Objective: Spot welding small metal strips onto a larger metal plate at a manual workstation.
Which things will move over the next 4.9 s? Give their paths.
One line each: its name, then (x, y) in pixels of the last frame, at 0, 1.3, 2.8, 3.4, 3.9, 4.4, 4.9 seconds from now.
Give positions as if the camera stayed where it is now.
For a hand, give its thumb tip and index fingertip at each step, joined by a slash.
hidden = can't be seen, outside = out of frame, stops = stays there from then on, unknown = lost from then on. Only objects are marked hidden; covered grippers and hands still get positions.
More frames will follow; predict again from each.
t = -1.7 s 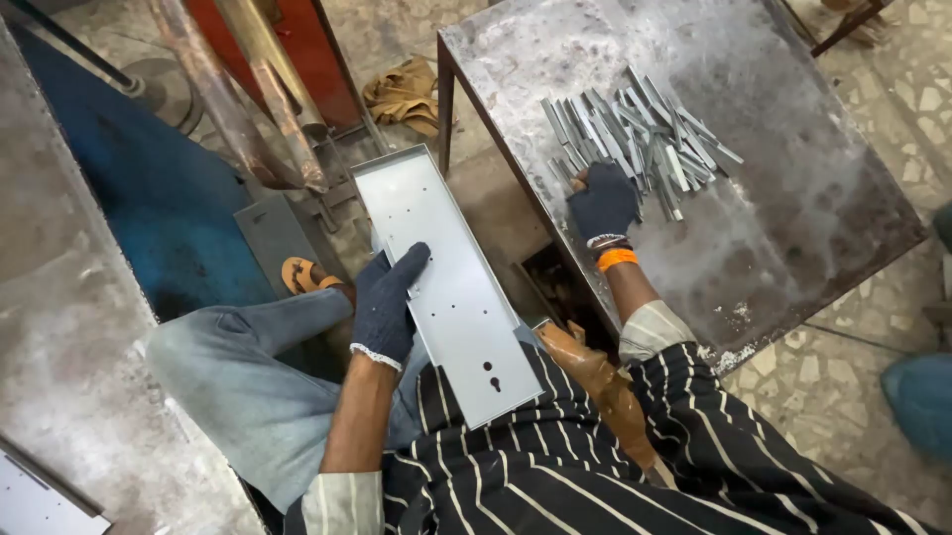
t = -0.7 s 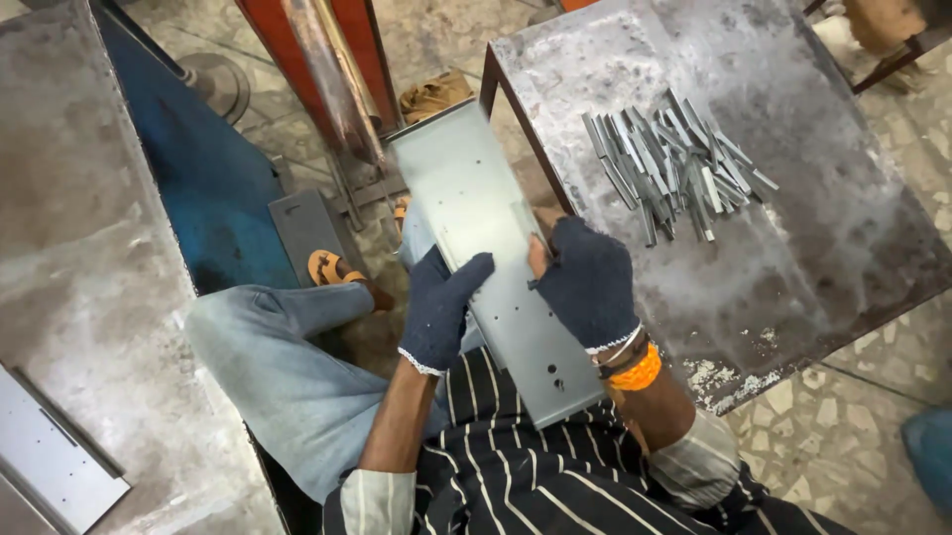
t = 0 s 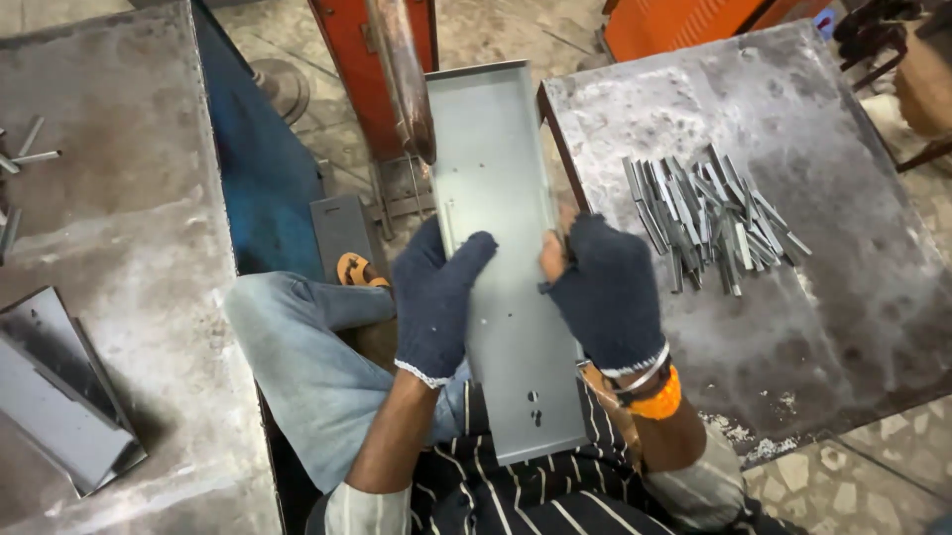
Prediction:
perforated metal plate: (503, 260) (393, 267) (201, 351) outside outside stops
perforated metal plate: (48, 409) (48, 409) (48, 409) (48, 409) (30, 417) (125, 412) (138, 381)
flat metal gauge piece: hidden hidden (361, 305) (214, 422) (179, 410) (216, 390) (227, 379)
small metal strip: (546, 208) (461, 196) hidden hidden hidden hidden hidden
left hand: (484, 242)/(481, 224) (399, 239)/(398, 220) (269, 308)/(245, 291) outside (163, 378)/(114, 404) (174, 418)/(165, 449) (164, 388)/(181, 401)
right hand: (550, 241)/(554, 235) (464, 229)/(488, 235) (357, 305)/(372, 297) (217, 428)/(233, 419) (185, 413)/(200, 406) (221, 392)/(237, 388) (230, 380)/(243, 377)

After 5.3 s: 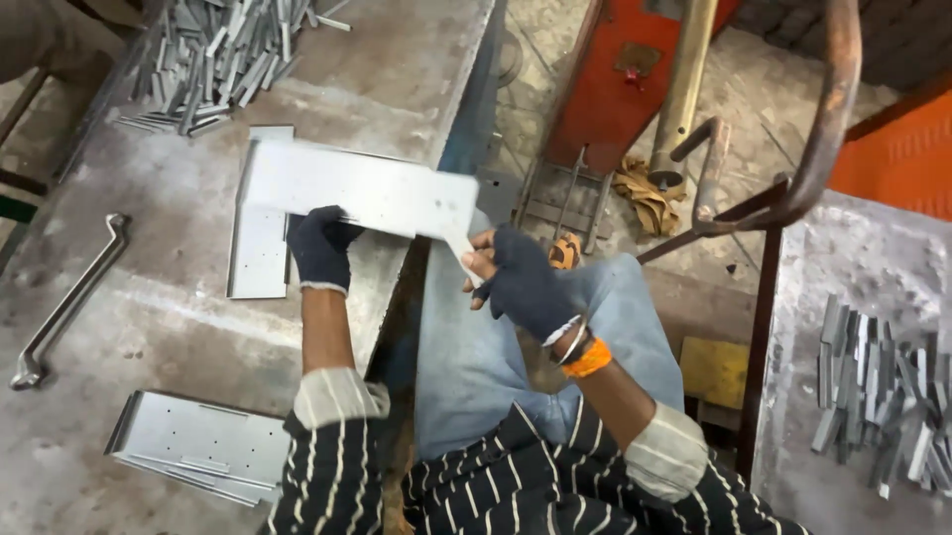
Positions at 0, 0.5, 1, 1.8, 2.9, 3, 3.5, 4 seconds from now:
perforated metal plate: (360, 190) (648, 323) (780, 359) (827, 371) (812, 367) (812, 367) (850, 357) (915, 354)
flat metal gauge piece: (466, 260) (693, 313) (755, 341) (836, 376) hidden hidden (842, 335) hidden
left hand: (329, 210)/(330, 204) (606, 284)/(609, 270) (706, 315)/(706, 305) (724, 324)/(719, 315) (718, 323)/(710, 314) (717, 323)/(711, 315) (746, 330)/(740, 307) (780, 357)/(772, 322)
right hand: (467, 255)/(469, 254) (699, 318)/(697, 321) (846, 385)/(855, 396) (846, 393)/(878, 376) (848, 371)/(860, 382) (841, 369)/(862, 382) (842, 346)/(853, 349) (851, 360)/(865, 360)

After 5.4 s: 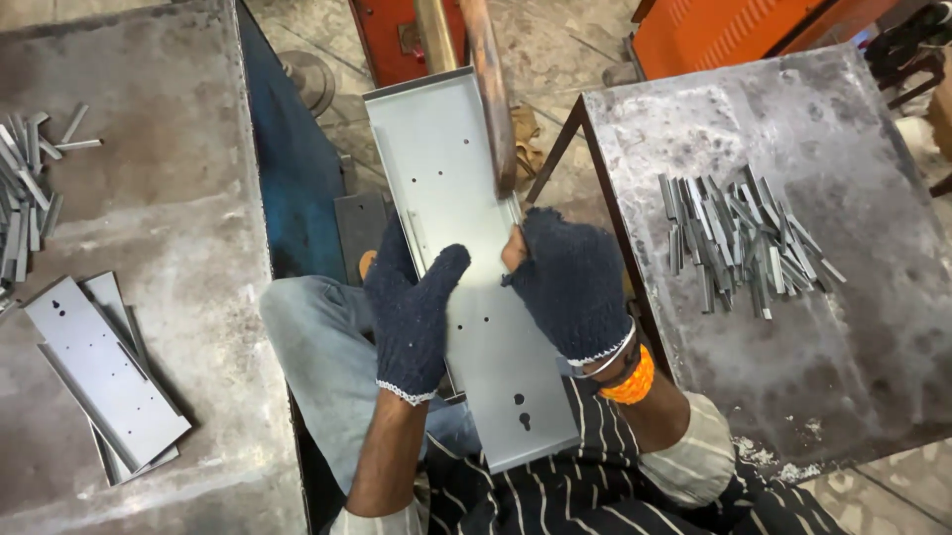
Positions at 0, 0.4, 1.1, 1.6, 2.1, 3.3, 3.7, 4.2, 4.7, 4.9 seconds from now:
perforated metal plate: (469, 267) (465, 250) (456, 207) (467, 234) (277, 433) outside outside outside hidden hidden
perforated metal plate: (107, 374) (107, 374) (107, 374) (107, 374) (107, 374) (138, 360) (203, 351) (350, 307) (585, 302) (604, 292)
flat metal gauge piece: hidden hidden hidden hidden (315, 406) (305, 375) (300, 375) (429, 283) hidden hidden
left hand: (460, 254)/(436, 214) (458, 229)/(431, 189) (445, 187)/(425, 139) (449, 216)/(429, 171) (242, 438)/(215, 428) (206, 346)/(163, 354) (178, 364)/(147, 380) (326, 288)/(328, 273) (568, 267)/(569, 258) (591, 259)/(591, 248)
right hand: (507, 241)/(528, 254) (510, 227)/(533, 238) (516, 242)/(526, 235) (508, 233)/(539, 252) (331, 407)/(343, 390) (310, 378)/(318, 372) (309, 380)/(316, 376) (436, 287)/(428, 278) (692, 256)/(704, 262) (708, 253)/(720, 258)

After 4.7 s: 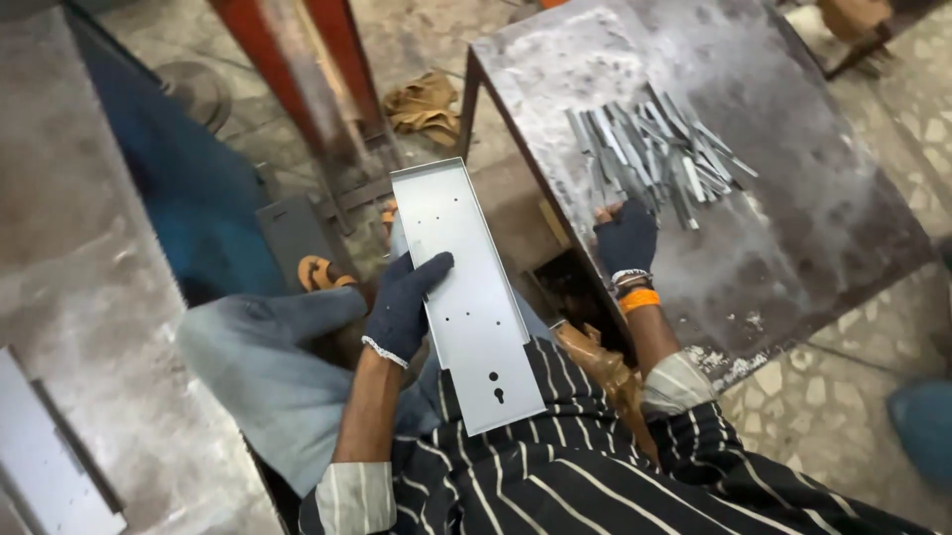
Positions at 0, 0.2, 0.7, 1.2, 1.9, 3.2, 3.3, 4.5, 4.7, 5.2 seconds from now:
perforated metal plate: (467, 294) (487, 278) (483, 271) (487, 258) (479, 233) (336, 271) (338, 268) (323, 236) (324, 232) (185, 533)
flat metal gauge piece: hidden hidden hidden (576, 169) hidden hidden hidden hidden hidden (190, 461)
small metal strip: hidden hidden hidden hidden (528, 202) (366, 195) (368, 187) (372, 213) hidden hidden
left hand: (442, 260)/(449, 248) (466, 247)/(471, 231) (460, 240)/(462, 227) (469, 237)/(468, 226) (481, 244)/(468, 223) (325, 257)/(257, 206) (326, 247)/(262, 192) (312, 226)/(252, 179) (310, 236)/(274, 190) outside
right hand: (594, 212)/(607, 215) (610, 205)/(622, 209) (593, 182)/(607, 183) (578, 174)/(588, 175) (526, 227)/(537, 194) (373, 218)/(402, 242) (377, 209)/(409, 229) (405, 265)/(401, 247) (374, 229)/(421, 236) (206, 462)/(206, 432)

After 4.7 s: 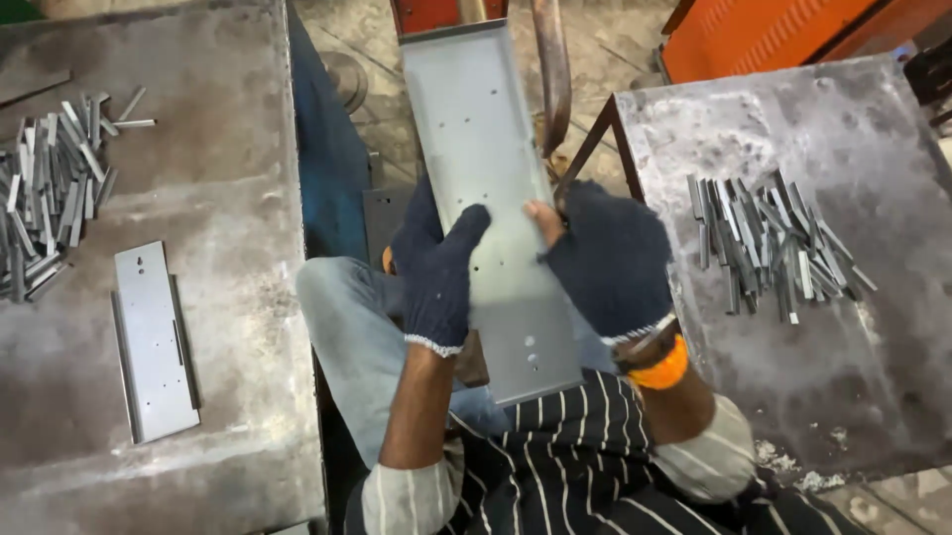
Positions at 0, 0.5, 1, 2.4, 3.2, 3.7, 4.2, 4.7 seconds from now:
perforated metal plate: (491, 215) (279, 438) (243, 474) (254, 495) stops
perforated metal plate: (155, 342) (155, 342) (155, 342) (223, 336) (376, 322) (574, 313) (566, 309) (576, 306)
flat metal gauge piece: hidden (317, 383) (309, 396) (341, 352) (479, 274) hidden hidden hidden
left hand: (483, 215)/(458, 169) (239, 462)/(206, 456) (200, 489)/(172, 491) (196, 355)/(195, 374) (349, 296)/(382, 277) (555, 267)/(560, 270) (541, 272)/(544, 269) (551, 274)/(555, 265)
right hand: (536, 223)/(572, 241) (332, 387)/(333, 362) (316, 404)/(338, 384) (346, 357)/(371, 355) (486, 274)/(488, 283) (706, 292)/(713, 289) (728, 259)/(736, 260) (705, 234)/(722, 234)

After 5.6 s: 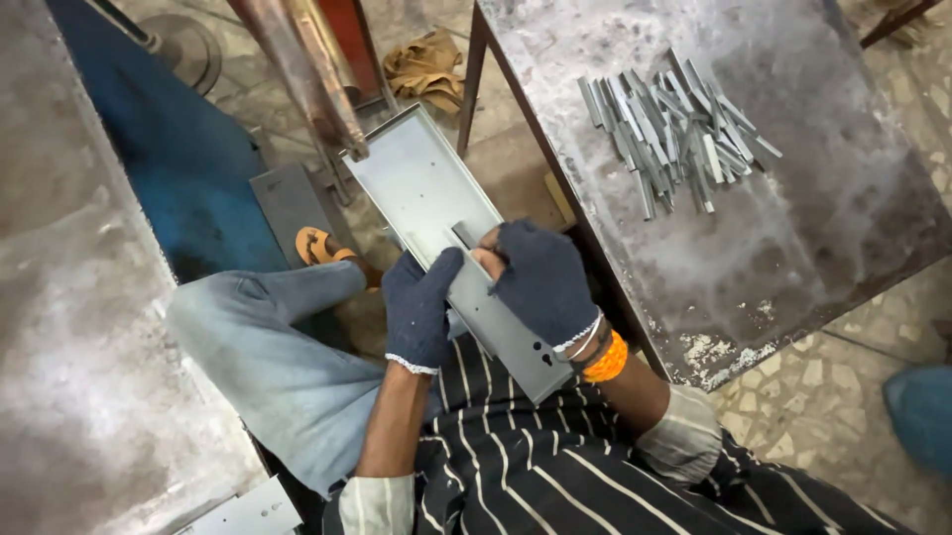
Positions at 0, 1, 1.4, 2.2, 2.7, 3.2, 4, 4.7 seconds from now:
perforated metal plate: (458, 256) (472, 266) (415, 256) (331, 286) (336, 291) (334, 272) (298, 217) (312, 258)
small metal strip: hidden (500, 226) (470, 208) (362, 208) (364, 213) (366, 198) (323, 157) (349, 201)
left hand: (451, 254)/(452, 244) (463, 269)/(464, 252) (409, 266)/(379, 227) (312, 273)/(287, 235) (313, 276)/(291, 236) (306, 253)/(283, 208) (266, 191)/(237, 135) (282, 240)/(254, 190)
right hand: (471, 258)/(486, 250) (512, 249)/(505, 213) (484, 243)/(498, 250) (376, 243)/(399, 250) (376, 245)/(400, 255) (384, 235)/(409, 239) (387, 248)/(401, 246) (384, 267)/(420, 278)

